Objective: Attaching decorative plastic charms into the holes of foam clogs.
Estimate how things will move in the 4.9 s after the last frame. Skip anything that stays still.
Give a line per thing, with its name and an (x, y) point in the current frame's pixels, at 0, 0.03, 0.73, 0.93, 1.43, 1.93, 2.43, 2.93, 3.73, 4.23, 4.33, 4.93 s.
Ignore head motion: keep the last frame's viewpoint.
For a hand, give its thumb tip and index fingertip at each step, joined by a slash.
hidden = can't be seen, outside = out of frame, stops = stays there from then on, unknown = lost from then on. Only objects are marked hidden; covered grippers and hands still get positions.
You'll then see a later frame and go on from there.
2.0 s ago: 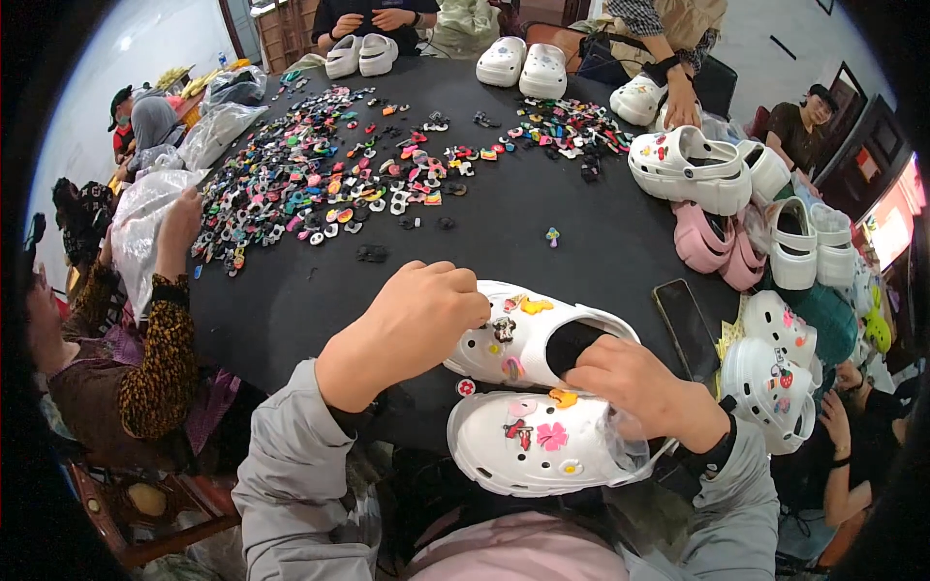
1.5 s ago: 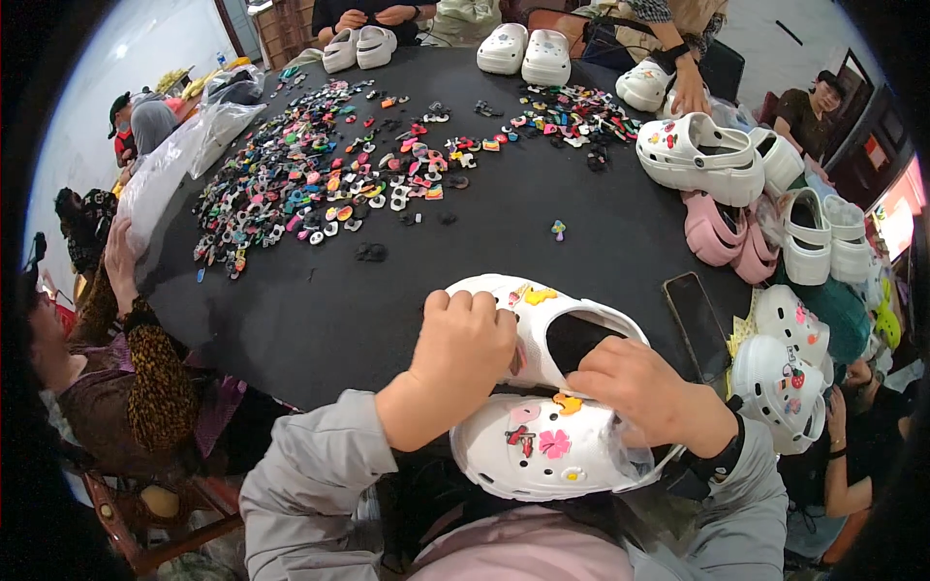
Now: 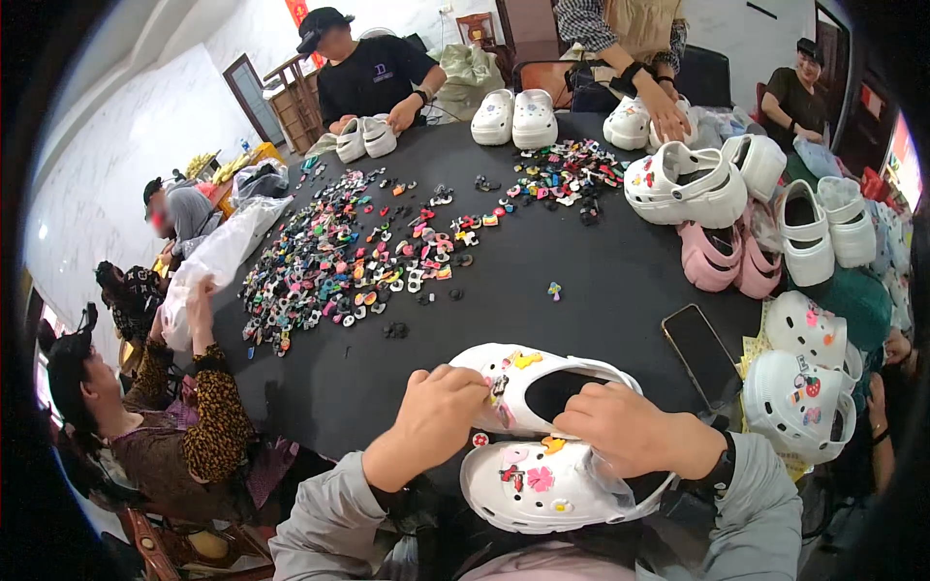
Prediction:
pair of white clogs with pink flower and yellow charms: (549, 439) (550, 439) (542, 435) (542, 436) (542, 438) (550, 414) (563, 417) (558, 419) stops
teal plastic charm: hidden hidden hidden hidden hidden hidden hidden hidden (445, 407) (493, 467) (488, 465) (501, 470)
left hand: (466, 404)/(483, 395) (466, 400)/(481, 390) (452, 422)/(450, 415) (472, 457)/(474, 444) (508, 508)/(486, 436) (414, 373)/(413, 363) (437, 307)/(435, 287) (426, 328)/(424, 319) (429, 406)/(441, 397) (486, 479)/(487, 463) (483, 475)/(483, 461) (500, 482)/(493, 477)
right hand: (592, 450)/(567, 433) (591, 449)/(566, 433) (607, 448)/(571, 426) (609, 455)/(570, 431) (617, 460)/(569, 419) (616, 450)/(573, 415) (618, 457)/(595, 430) (604, 453)/(593, 428) (600, 461)/(581, 432) stops

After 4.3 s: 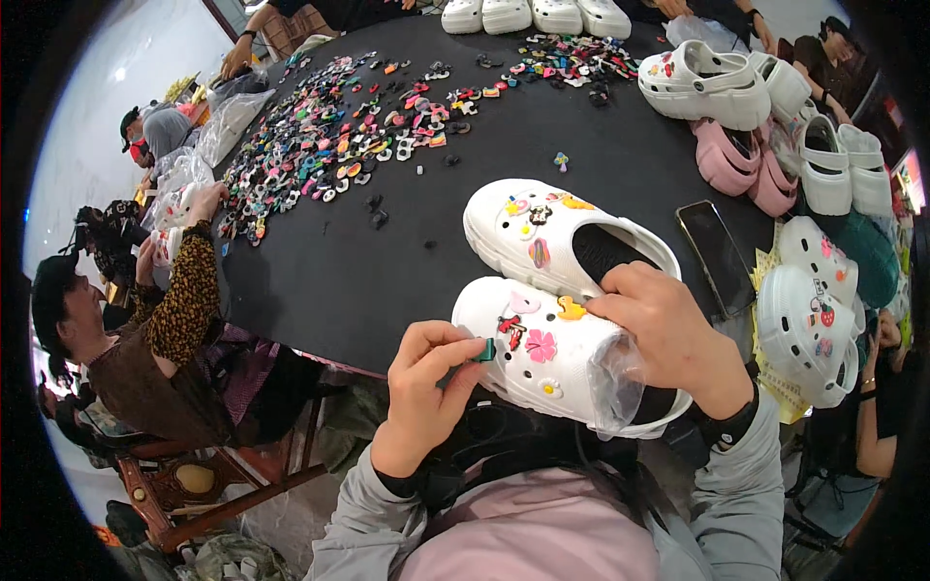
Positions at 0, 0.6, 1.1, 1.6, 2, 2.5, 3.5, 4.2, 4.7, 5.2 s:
teal plastic charm: (485, 350) (500, 358) (508, 353) (510, 351) (515, 347) (512, 359) (524, 366) (533, 356) (531, 350) (517, 358)
left hand: (478, 363)/(480, 344) (498, 373)/(491, 365) (503, 366)/(497, 360) (495, 380)/(506, 365) (496, 384)/(513, 365) (501, 380)/(502, 375) (503, 381)/(512, 374) (520, 376)/(532, 372) (506, 382)/(530, 362) (458, 353)/(462, 336)
right hand: (605, 350)/(596, 314) (610, 353)/(593, 314) (614, 341)/(597, 313) (614, 338)/(597, 311) (613, 338)/(595, 309) (615, 335)/(594, 305) (605, 338)/(595, 307) (602, 338)/(600, 313) (609, 331)/(604, 303) (604, 330)/(591, 306)

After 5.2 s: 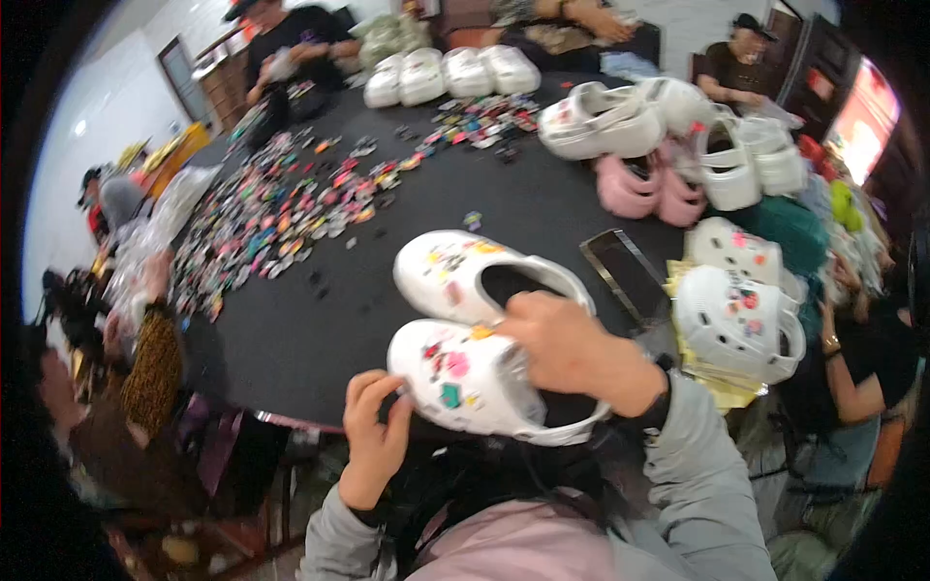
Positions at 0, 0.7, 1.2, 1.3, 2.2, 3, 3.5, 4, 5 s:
pair of white clogs with pink flower and yellow charms: (491, 334) (895, 255) (846, 228) (833, 223) hidden hidden hidden hidden hidden
teal plastic charm: (450, 395) (875, 230) hidden hidden hidden hidden hidden hidden hidden
green woven sack: hidden hidden hidden hidden (338, 497) (338, 497) (338, 497) (361, 497) (307, 529)
left hand: (400, 398)/(401, 382) (514, 423)/(519, 402) (533, 438)/(541, 392) (539, 437)/(542, 393) (551, 438)/(564, 393) (354, 416)/(342, 412) (376, 488)/(376, 488) (358, 476)/(355, 491) (291, 498)/(308, 493)
right hand: (525, 359)/(509, 341) (895, 292)/(904, 275) (853, 234)/(855, 230) (843, 234)/(846, 229) (870, 220)/(875, 207) (503, 331)/(496, 304) (449, 353)/(447, 344) (425, 334)/(427, 328) (357, 508)/(329, 499)

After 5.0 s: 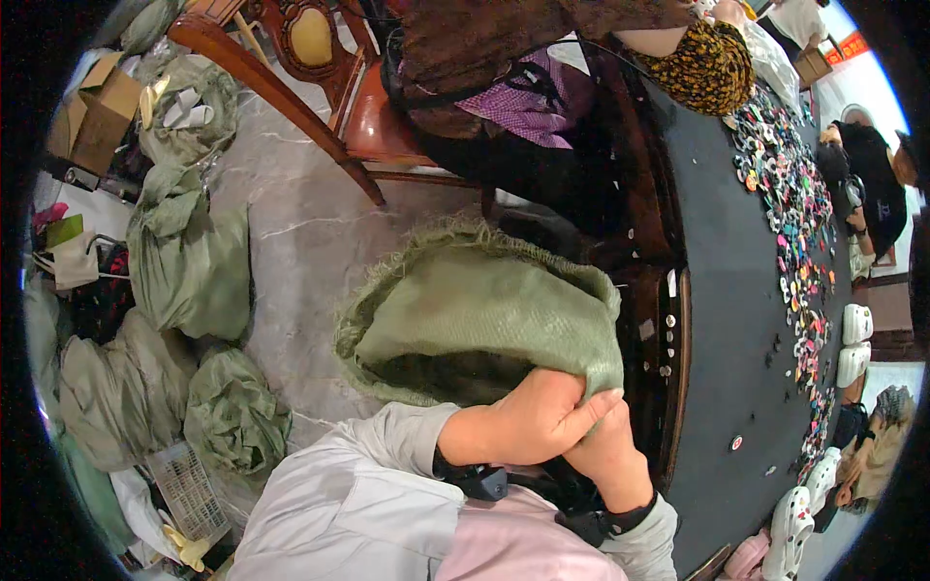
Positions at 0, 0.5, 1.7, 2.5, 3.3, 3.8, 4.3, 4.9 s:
green woven sack: (480, 317) (475, 340) (498, 300) hidden hidden hidden hidden hidden
clear plastic bag: hidden hidden (431, 278) (609, 340) (720, 502) stops
white clog with round pink charm: hidden hidden hidden (539, 302) (718, 484) (722, 471) (720, 471) (715, 480)
white clog with green monster charm: hidden hidden hidden (634, 371) (734, 525) stops
left hand: (610, 396)/(603, 397) (496, 317)/(497, 313) (440, 263)/(434, 253) (521, 195)/(551, 116) (777, 375)/(783, 368) (723, 392)/(745, 387) (753, 375)/(773, 372) (801, 452)/(802, 458)
right hand: (550, 416)/(561, 382) (506, 477)/(519, 471) (714, 442)/(727, 433) (777, 437)/(791, 429) (650, 558)/(686, 556) (656, 558)/(678, 560) stops

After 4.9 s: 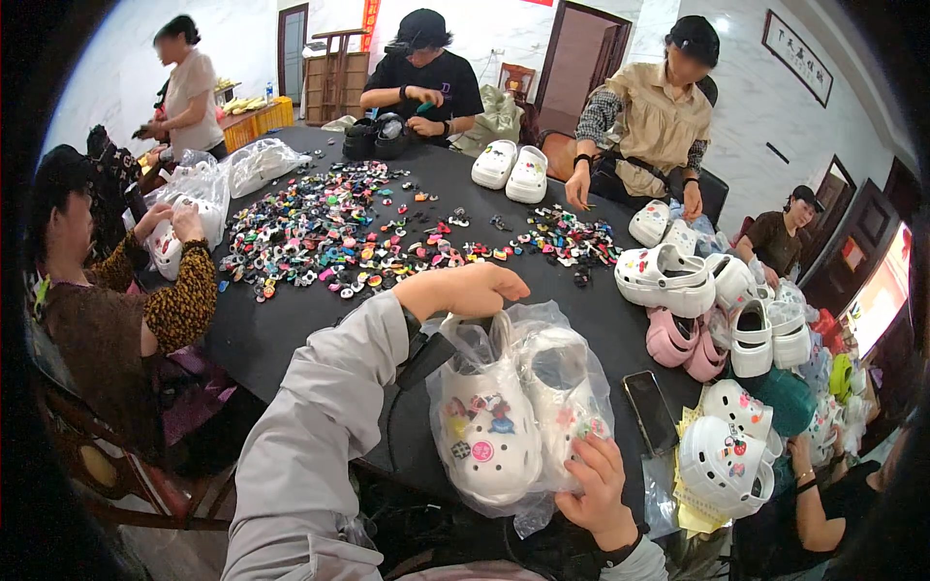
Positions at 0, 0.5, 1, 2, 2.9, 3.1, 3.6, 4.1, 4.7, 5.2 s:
clear plastic bag: (519, 414) (523, 423) (525, 438) (521, 438) (440, 239) (504, 255) (568, 404) (546, 386) (716, 459) (703, 477)
white clog with round pink charm: (484, 421) (488, 433) (497, 441) (481, 447) (456, 238) (504, 265) (536, 451) (521, 444) (437, 366) (528, 452)
white clog with green monster charm: (564, 399) (567, 411) (568, 415) (550, 413) hidden hidden (567, 347) (559, 335) (440, 286) (479, 366)
left hand: (501, 309)/(526, 299) (570, 375)/(566, 377) (539, 438)/(555, 410) (488, 353)/(515, 345) (471, 310)/(473, 302) (494, 340)/(495, 329) (454, 365)/(455, 350) (434, 347)/(442, 330) (363, 347)/(349, 330) (501, 424)/(461, 399)
right hand: (559, 487)/(568, 464) (548, 493)/(561, 464) (559, 412)/(573, 368) (590, 430)/(596, 416) (545, 428)/(574, 388) (583, 403)/(591, 393) (713, 412)/(717, 388) (672, 402)/(679, 389) (854, 418)/(858, 401) (818, 437)/(815, 423)

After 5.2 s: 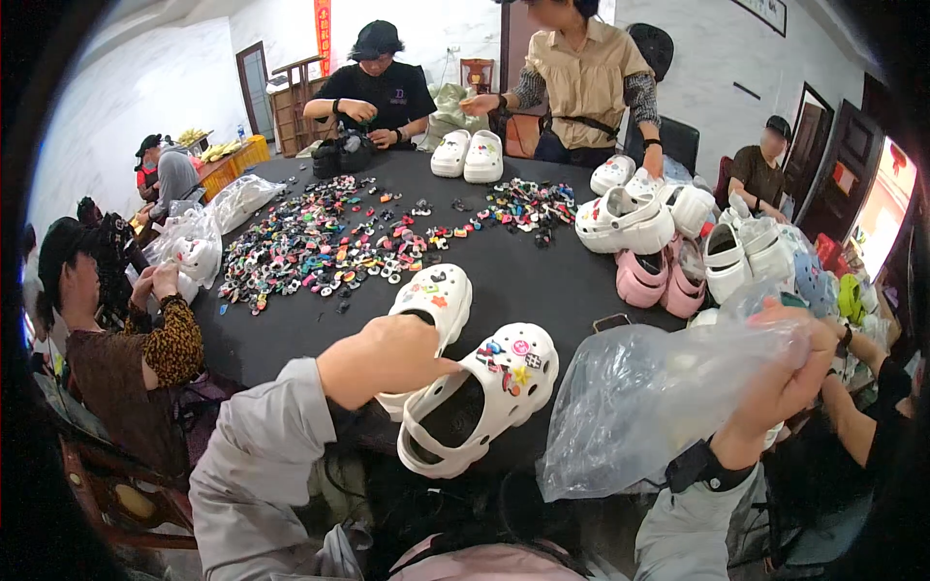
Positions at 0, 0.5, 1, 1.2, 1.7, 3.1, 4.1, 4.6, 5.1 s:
clear plastic bag: (661, 399) (652, 357) (609, 316) (599, 355) (459, 423) hidden (536, 370) hidden hidden
white clog with round pink charm: (480, 395) (456, 430) (456, 430) (456, 430) (456, 430) (467, 396) (500, 354) (499, 340) (501, 331)
white clog with green monster charm: (427, 322) (412, 325) (412, 325) (412, 325) (412, 325) (412, 325) (443, 363) (471, 388) (490, 401)
left hand: (456, 375)/(421, 358) (603, 348)/(610, 304) (573, 372)/(588, 293) (566, 372)/(575, 286) (430, 405)/(462, 387) (483, 444)/(457, 418) (424, 401)/(412, 362) (484, 495)/(468, 418) (514, 504)/(513, 445)
right hand: (794, 336)/(789, 321) (695, 414)/(732, 372) (629, 344)/(633, 309) (591, 383)/(597, 334) (557, 375)/(566, 338) (542, 401)/(552, 366) (572, 436)/(555, 411) (540, 390)/(569, 367) (553, 387)/(570, 350)

